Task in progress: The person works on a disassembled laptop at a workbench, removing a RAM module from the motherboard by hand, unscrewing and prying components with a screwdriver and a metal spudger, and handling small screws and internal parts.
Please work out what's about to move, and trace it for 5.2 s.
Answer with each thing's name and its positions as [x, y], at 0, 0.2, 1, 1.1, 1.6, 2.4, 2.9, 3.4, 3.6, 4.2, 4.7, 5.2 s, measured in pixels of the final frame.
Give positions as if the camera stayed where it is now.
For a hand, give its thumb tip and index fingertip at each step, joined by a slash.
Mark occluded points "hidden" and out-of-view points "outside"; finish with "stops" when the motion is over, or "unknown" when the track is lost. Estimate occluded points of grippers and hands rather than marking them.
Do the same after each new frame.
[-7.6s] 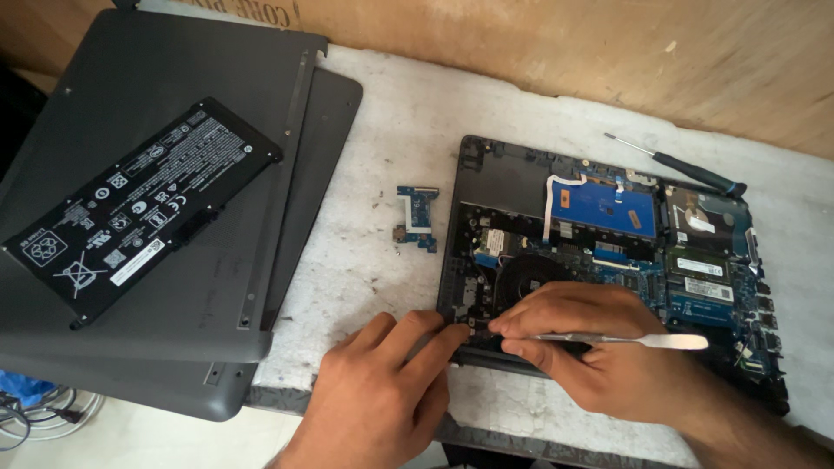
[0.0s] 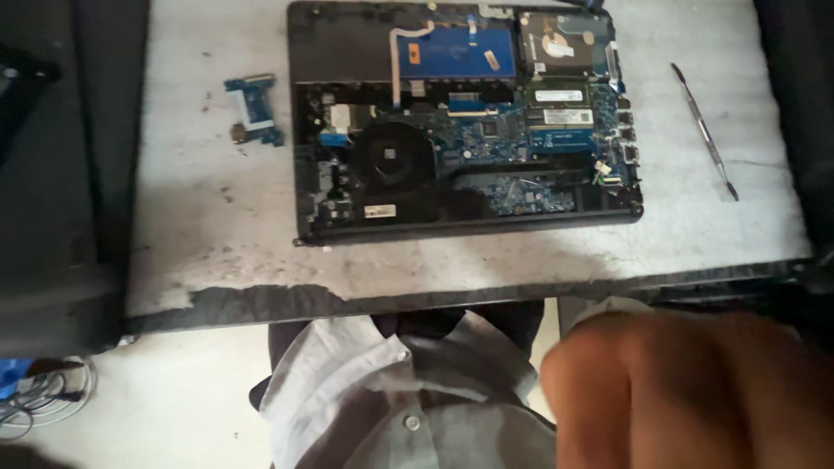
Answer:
small blue circuit board: [255, 109] [255, 109] [255, 109] [255, 109] [246, 105] [267, 181] [264, 182] [263, 187] [279, 181] [275, 143] [242, 133] [55, 37]
right hand: outside [579, 392]/[569, 354] [429, 125]/[444, 112] [425, 130]/[440, 115] [427, 120]/[444, 108] [417, 144]/[432, 132] [413, 154]/[420, 140] [390, 218]/[364, 129] [392, 219]/[366, 121] [395, 203]/[378, 84] [389, 180]/[392, 56] [397, 207]/[370, 203]

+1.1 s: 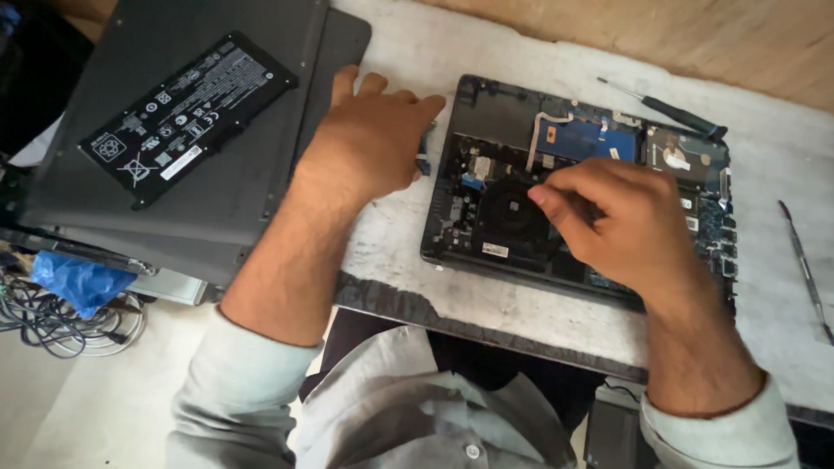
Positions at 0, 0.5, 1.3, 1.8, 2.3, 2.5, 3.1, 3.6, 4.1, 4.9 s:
small blue circuit board: [424, 159] [424, 136] [464, 192] [463, 192] [467, 195] [469, 195] [492, 167] [480, 154] [432, 72] [432, 74]
left hand: [410, 174]/[435, 101] [410, 169]/[435, 97] [432, 238]/[492, 164] [434, 239]/[481, 165] [440, 245]/[494, 153] [449, 245]/[500, 156] [479, 185]/[480, 123] [478, 165]/[485, 114] [451, 88]/[438, 29] [455, 94]/[442, 33]
right hand: [536, 195]/[552, 187] [540, 188]/[557, 182] [526, 204]/[542, 198] [519, 212]/[530, 202] [482, 260]/[488, 180] [483, 261]/[492, 174] [493, 248]/[517, 148] [497, 226]/[539, 131] [488, 252]/[468, 242] [481, 243]/[468, 237]

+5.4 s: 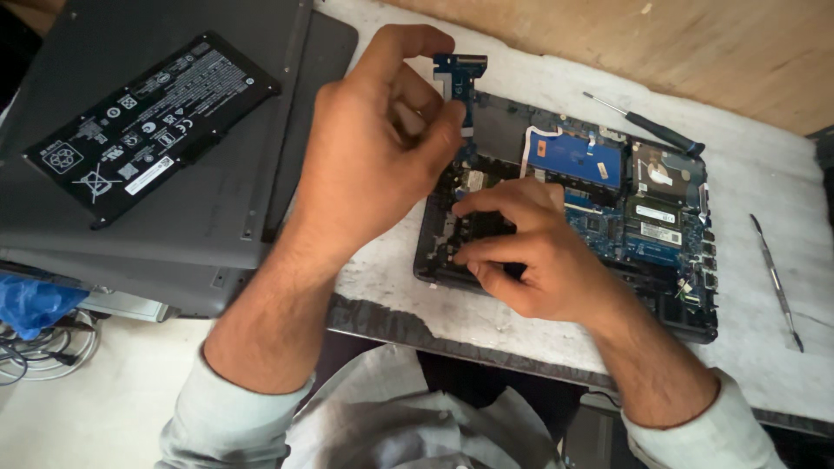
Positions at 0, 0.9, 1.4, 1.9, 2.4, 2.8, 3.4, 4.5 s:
small blue circuit board: [460, 99] [464, 100] [466, 99] [466, 100] [467, 102] [466, 102] [463, 114] [374, 262]
metal spudger: [775, 283] [775, 283] [775, 283] [775, 283] [775, 283] [775, 283] [775, 283] [789, 296]
left hand: [455, 111]/[446, 49] [459, 115]/[450, 51] [458, 117]/[450, 51] [459, 118]/[450, 55] [461, 120]/[452, 56] [460, 119]/[452, 53] [460, 135]/[457, 73] [365, 265]/[352, 222]
right hand: [479, 272]/[465, 267] [464, 275]/[456, 267] [464, 261]/[461, 261] [471, 258]/[465, 258] [468, 265]/[463, 264] [470, 260]/[463, 259] [514, 203]/[517, 195] [768, 286]/[763, 271]

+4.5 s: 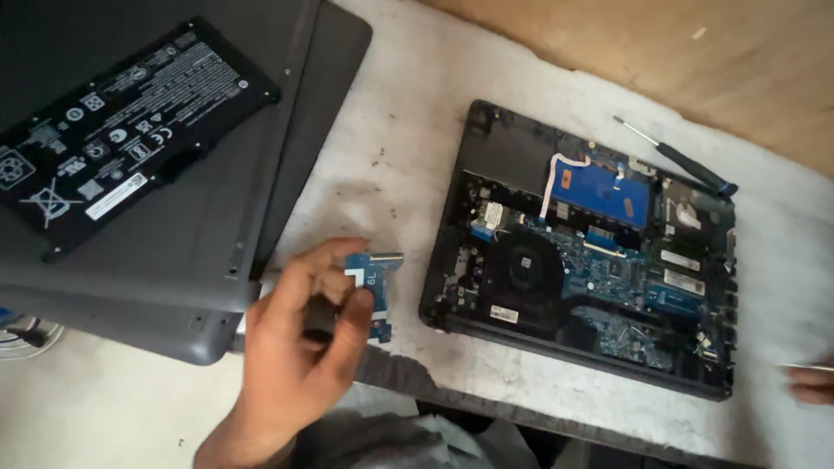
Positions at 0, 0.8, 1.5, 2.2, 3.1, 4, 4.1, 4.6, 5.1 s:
small blue circuit board: [373, 290] [376, 297] [379, 295] [381, 296] [380, 295] [380, 294] [380, 294] [379, 293] [409, 277]
metal spudger: [814, 367] [612, 338] [601, 343] [599, 338] [602, 334] [593, 340] [593, 340] [636, 332] [798, 336]
left hand: [362, 293]/[351, 245] [373, 307]/[356, 254] [376, 304]/[359, 252] [379, 308]/[360, 252] [378, 307]/[360, 251] [377, 307]/[360, 251] [378, 306]/[362, 251] [375, 306]/[360, 251] [398, 287]/[387, 231]
right hand: [782, 340]/[778, 322] [543, 330]/[540, 318] [531, 334]/[527, 320] [529, 330]/[528, 317] [531, 327]/[530, 311] [525, 329]/[524, 316] [525, 330]/[524, 316] [559, 323]/[557, 306] [802, 291]/[804, 295]

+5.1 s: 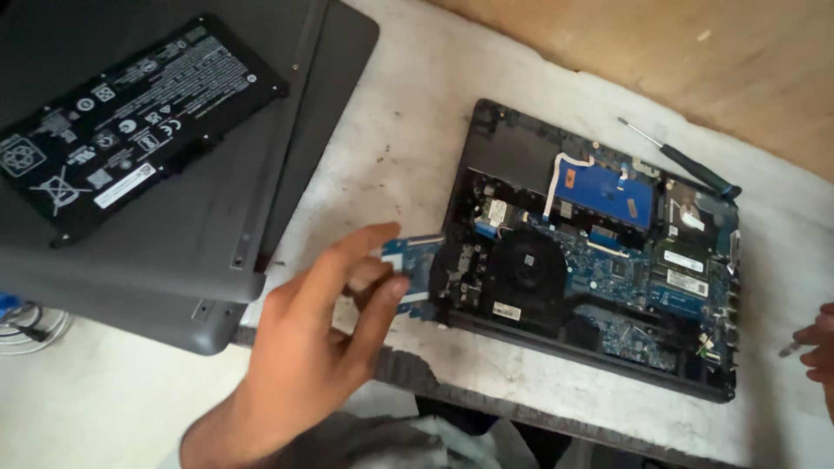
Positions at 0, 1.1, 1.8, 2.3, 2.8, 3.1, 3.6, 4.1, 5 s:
small blue circuit board: [412, 274] [462, 250] stops
metal spudger: [801, 343] [793, 310] [794, 303] stops
left hand: [401, 283]/[391, 227] [456, 260]/[463, 210] [460, 255]/[461, 207] [456, 256]/[461, 209] [454, 256]/[456, 210] [453, 256]/[454, 210] [452, 256]/[452, 212] stops
right hand: [806, 297]/[807, 302] [776, 321]/[771, 306] [776, 321]/[769, 306] [778, 318]/[769, 311] [776, 316]/[769, 307] [776, 316]/[769, 308] [773, 311]/[767, 307] [775, 317]/[767, 310] [777, 316]/[769, 308]

